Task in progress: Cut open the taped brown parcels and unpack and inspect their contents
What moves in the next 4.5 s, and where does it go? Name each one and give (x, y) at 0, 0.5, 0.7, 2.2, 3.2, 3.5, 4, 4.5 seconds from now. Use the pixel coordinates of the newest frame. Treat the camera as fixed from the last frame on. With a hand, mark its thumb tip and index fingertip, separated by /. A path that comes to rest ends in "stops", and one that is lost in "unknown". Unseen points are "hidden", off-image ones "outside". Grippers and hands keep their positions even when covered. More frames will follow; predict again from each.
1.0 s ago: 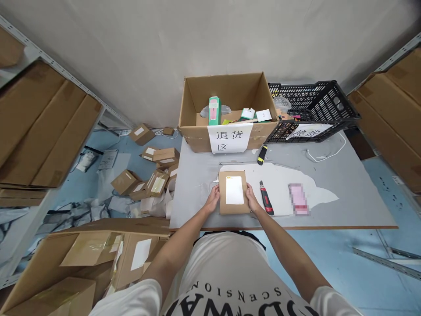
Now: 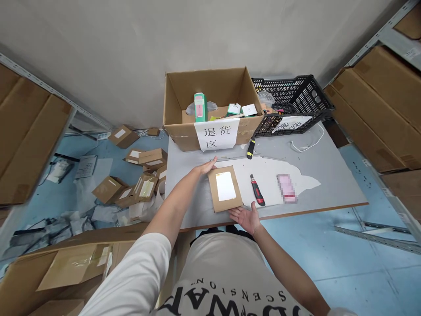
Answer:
small taped brown parcel with white labels: (225, 189) (223, 183) (223, 184) (223, 185) (222, 181) (222, 180) (222, 181) (225, 188)
left hand: (213, 158)/(219, 170) (190, 169)/(207, 179) (189, 183)/(207, 186) (202, 187)/(203, 188) (206, 186)/(203, 181) (203, 192)/(200, 184) (207, 196)/(208, 191) (205, 190)/(204, 185)
right hand: (251, 201)/(232, 205) (255, 173)/(240, 186) (248, 170)/(237, 180) (242, 184)/(243, 189) (239, 177)/(239, 181) (246, 185)/(244, 179) (240, 192)/(237, 190) (243, 183)/(241, 182)

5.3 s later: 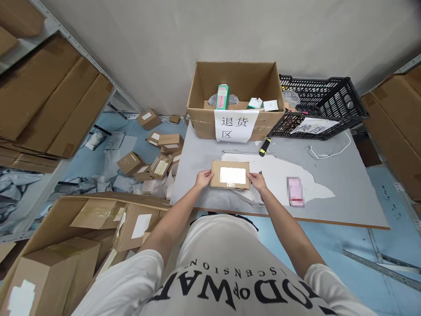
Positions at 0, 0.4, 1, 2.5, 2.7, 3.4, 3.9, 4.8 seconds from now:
red and black utility knife: (261, 186) (261, 186) (261, 186) (263, 186) (262, 185) (264, 188) (250, 190) (203, 180)
left hand: (216, 174)/(213, 170) (210, 183)/(208, 175) (212, 182)/(214, 178) (222, 189)/(222, 178) (231, 201)/(232, 187) (227, 202)/(232, 188) (226, 200)/(231, 186) (224, 199)/(230, 187)

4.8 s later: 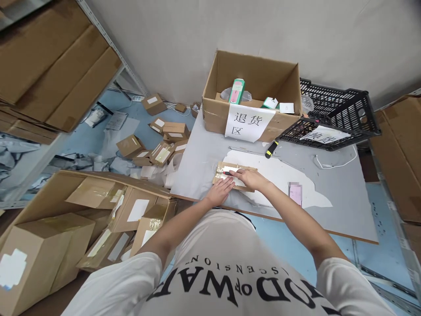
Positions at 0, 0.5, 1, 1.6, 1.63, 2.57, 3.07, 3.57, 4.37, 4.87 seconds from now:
red and black utility knife: (233, 174) (234, 174) (242, 177) (272, 182) (272, 182) (267, 188) (267, 191) (267, 193) (277, 206) (267, 193)
right hand: (241, 179)/(229, 172) (239, 177)/(228, 172) (249, 179)/(238, 176) (288, 188)/(267, 181) (289, 189)/(267, 181) (271, 196)/(269, 185) unknown

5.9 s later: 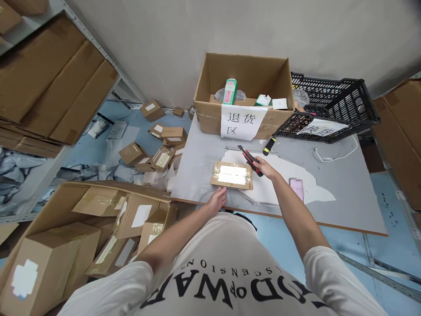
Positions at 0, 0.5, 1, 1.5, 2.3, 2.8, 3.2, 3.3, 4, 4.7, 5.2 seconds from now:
red and black utility knife: (251, 160) (249, 170) (250, 185) (248, 192) (249, 155) (243, 157) (259, 166) (258, 173) (257, 192) (257, 194) (258, 198)
left hand: (225, 187)/(223, 183) (219, 181)/(224, 177) (225, 170)/(223, 163) unknown
right hand: (251, 163)/(250, 162) (250, 171)/(250, 171) (253, 188)/(251, 186) (250, 195)/(247, 193) (248, 156)/(248, 156) (240, 157)/(241, 157) (260, 165)/(258, 165) (259, 174)/(257, 174) (259, 194)/(257, 191) (259, 196)/(256, 192) (259, 202)/(256, 199)

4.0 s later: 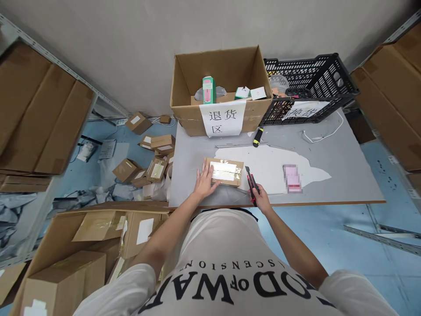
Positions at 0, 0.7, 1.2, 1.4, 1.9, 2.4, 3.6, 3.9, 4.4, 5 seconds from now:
red and black utility knife: (252, 185) (252, 187) (253, 191) (252, 194) (262, 194) (219, 174) (226, 174) (247, 177) (262, 174) (254, 174)
left hand: (222, 182)/(215, 166) (228, 184)/(223, 170) (227, 181)/(222, 169) (227, 181)/(222, 169) (225, 184)/(222, 172) (215, 187)/(218, 180) (210, 186)/(218, 179) stops
right hand: (253, 187)/(252, 185) (254, 189)/(252, 186) (255, 195)/(252, 192) (255, 199)/(252, 197) (266, 199)/(263, 194) (231, 177)/(224, 168) (238, 175)/(231, 173) (264, 179)/(252, 175) (275, 180)/(266, 170) (253, 182)/(257, 173)

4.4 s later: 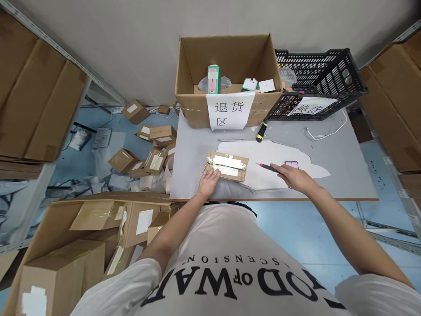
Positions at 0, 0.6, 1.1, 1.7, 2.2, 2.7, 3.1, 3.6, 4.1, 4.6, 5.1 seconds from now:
red and black utility knife: (270, 169) (259, 168) (257, 168) (253, 171) (248, 173) stops
left hand: (213, 179)/(222, 172) (214, 181)/(222, 175) (217, 182)/(223, 174) (220, 188)/(224, 174) (218, 189)/(224, 174) (219, 191)/(224, 174) (220, 190)/(225, 173) (221, 189)/(225, 172) stops
right hand: (279, 175)/(271, 165) (256, 176)/(260, 168) (253, 178)/(258, 168) (237, 167)/(235, 157) (238, 165)/(236, 158) (237, 158)/(237, 158) (237, 154)/(239, 156) (237, 158)/(237, 158) (220, 165)/(212, 160) (213, 160)/(209, 157) (227, 145)/(230, 139)

